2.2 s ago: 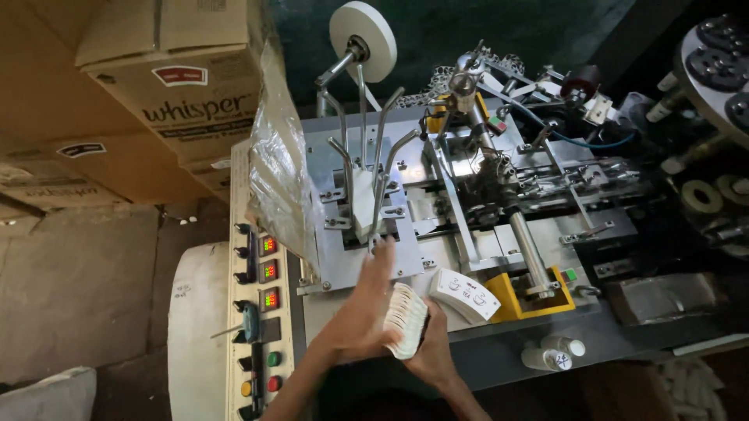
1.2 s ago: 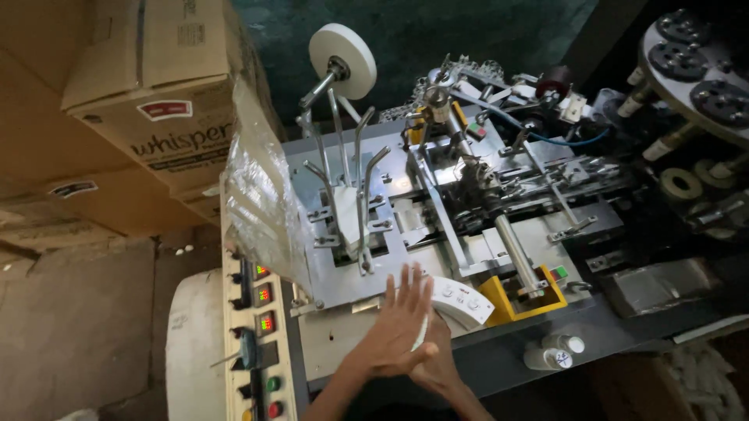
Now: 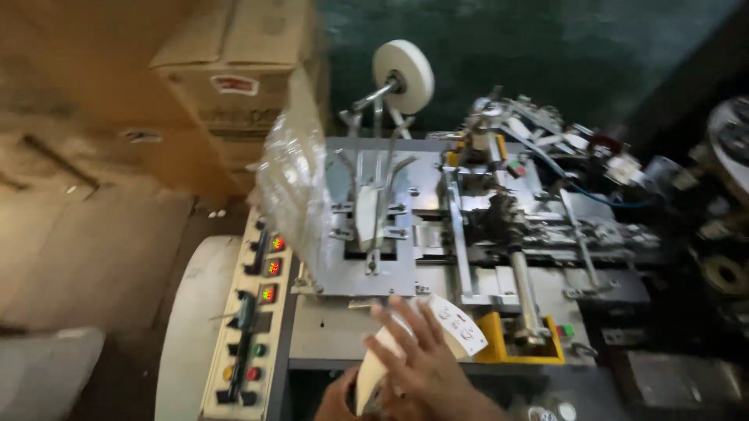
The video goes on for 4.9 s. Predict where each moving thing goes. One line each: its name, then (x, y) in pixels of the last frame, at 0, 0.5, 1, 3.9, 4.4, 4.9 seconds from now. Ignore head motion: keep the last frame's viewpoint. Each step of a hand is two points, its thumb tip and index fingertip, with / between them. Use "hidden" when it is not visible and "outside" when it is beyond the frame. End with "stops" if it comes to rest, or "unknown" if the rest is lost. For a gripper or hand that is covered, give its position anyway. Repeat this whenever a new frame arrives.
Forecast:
thick stack of white paper cup blanks: (374, 368) (394, 355) (389, 391) (358, 336) (355, 337) (351, 339)
left hand: (389, 408)/(373, 358) outside/(329, 404) (412, 406)/(383, 369) (359, 321)/(368, 294) unknown
right hand: (390, 388)/(370, 337) outside/(320, 397) (363, 369)/(343, 342) (333, 376)/(364, 341) unknown

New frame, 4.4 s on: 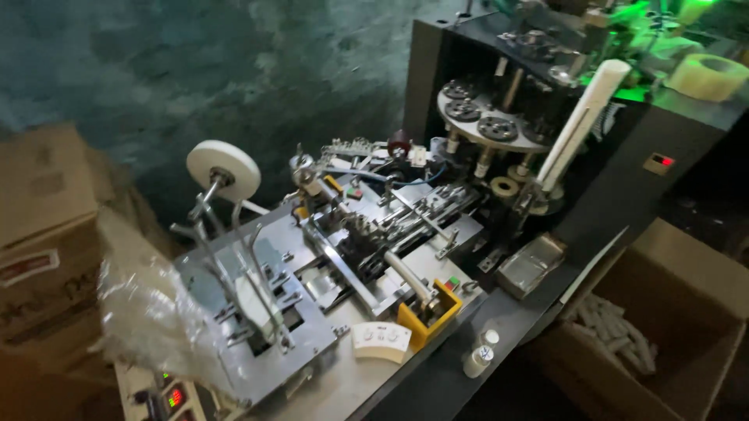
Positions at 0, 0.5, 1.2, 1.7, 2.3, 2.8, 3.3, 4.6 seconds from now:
thick stack of white paper cup blanks: (335, 415) outside (346, 411) (344, 402) (331, 410) (323, 412) (358, 406) (255, 286)

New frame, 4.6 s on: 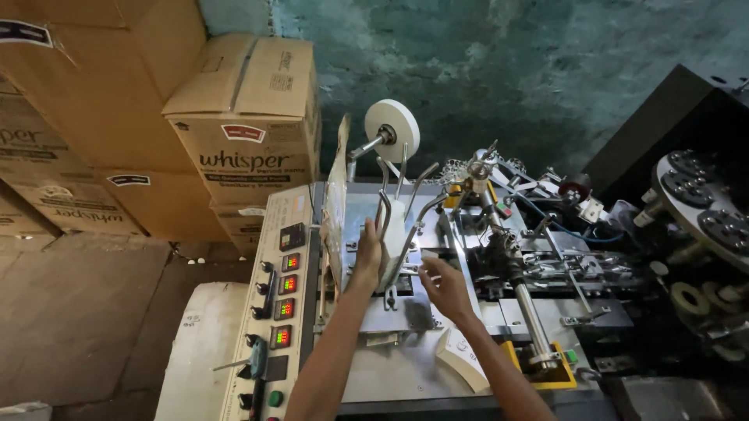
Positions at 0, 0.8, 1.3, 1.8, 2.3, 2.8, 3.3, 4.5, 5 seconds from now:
stack of printed curved paper cup blanks: (461, 358) (461, 358) (461, 358) (488, 361) (490, 377) (486, 379) (490, 375) (489, 365) (489, 365)
small bunch of printed paper cup blanks: hidden hidden hidden hidden hidden hidden hidden (488, 363) (461, 372)
left hand: (367, 221)/(383, 236) (392, 348)/(399, 344) (395, 360)/(401, 357) (467, 378)/(480, 330) (465, 366)/(482, 349) (468, 363)/(476, 348) (461, 368)/(475, 350) (443, 380)/(437, 349) (461, 390)/(461, 345)
right hand: (419, 274)/(423, 258) (408, 276)/(407, 274) (447, 298)/(448, 288) (487, 386)/(510, 350) (480, 398)/(508, 364) (484, 399)/(505, 367) (482, 398)/(511, 365) (502, 393)/(512, 385) (470, 410)/(470, 368)

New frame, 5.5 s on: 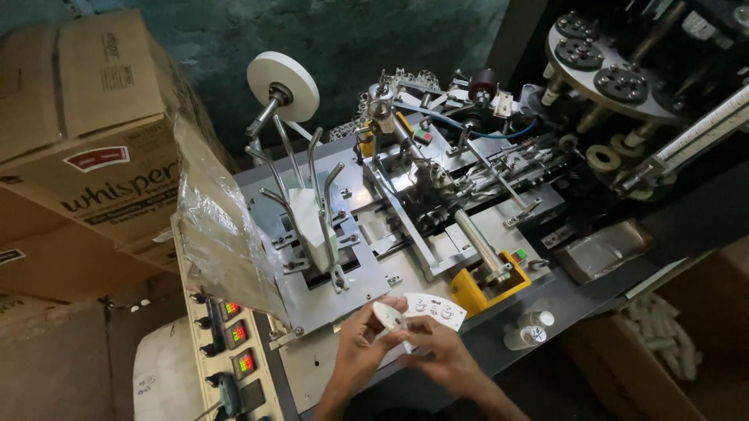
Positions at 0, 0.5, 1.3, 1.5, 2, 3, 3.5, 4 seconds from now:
small bunch of printed paper cup blanks: (393, 323) (364, 316) (363, 335) (372, 341) (378, 346) (385, 335) (376, 349) (379, 345)
left hand: (403, 335)/(396, 303) (360, 330)/(349, 295) (372, 338)/(367, 313) (366, 360)/(342, 315) (362, 370)/(358, 329) (395, 337)/(389, 307) (331, 332)/(317, 304) (384, 342)/(382, 328)
right hand: (404, 364)/(393, 334) (393, 348)/(394, 323) (388, 355)/(402, 350) (389, 361)/(390, 343) (433, 328)/(435, 315) (404, 361)/(399, 334) (400, 363)/(400, 347) (399, 363)/(410, 356)

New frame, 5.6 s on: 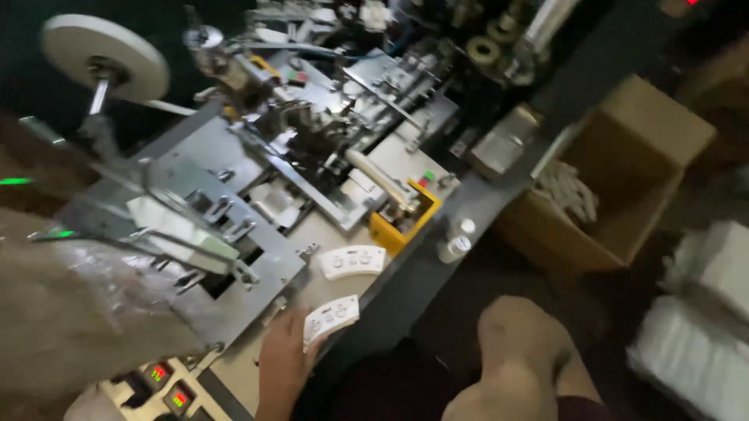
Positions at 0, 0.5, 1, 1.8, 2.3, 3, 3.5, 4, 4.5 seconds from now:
small bunch of printed paper cup blanks: (331, 318) (348, 326) (349, 326) (347, 324) (346, 328) (337, 326) (340, 325) (336, 331) (345, 327)
left hand: (321, 337)/(304, 308) (341, 344)/(325, 317) (342, 349)/(328, 318) (336, 346)/(321, 315) (352, 323)/(323, 293) (345, 330)/(330, 294) (337, 313)/(330, 296) (299, 329)/(278, 303) (344, 316)/(341, 304)

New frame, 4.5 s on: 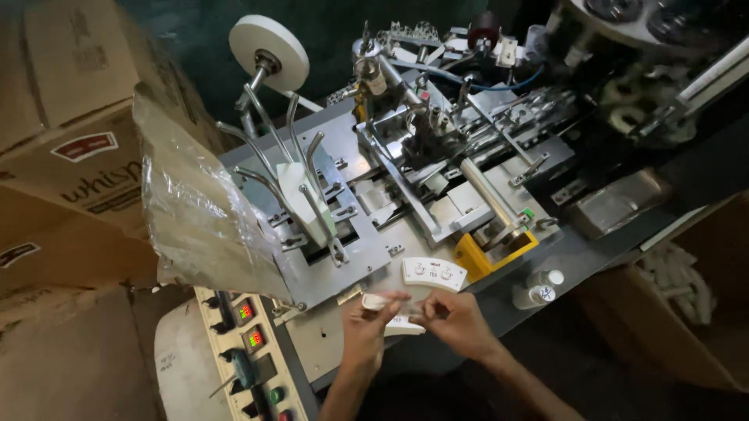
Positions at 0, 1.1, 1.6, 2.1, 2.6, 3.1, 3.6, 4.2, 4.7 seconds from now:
left hand: (397, 308)/(395, 296) (388, 333)/(370, 298) (406, 314)/(396, 280) (392, 323)/(366, 278) (389, 337)/(376, 295) (407, 310)/(392, 270) (398, 289)/(394, 277) (370, 311)/(354, 284) (394, 310)/(379, 278)
right hand: (415, 324)/(428, 317) (446, 287)/(451, 278) (414, 335)/(400, 303) (418, 322)/(417, 300) (443, 293)/(442, 280) (427, 322)/(418, 288) (412, 313)/(419, 305) (410, 341)/(411, 315) (409, 321)/(420, 308)

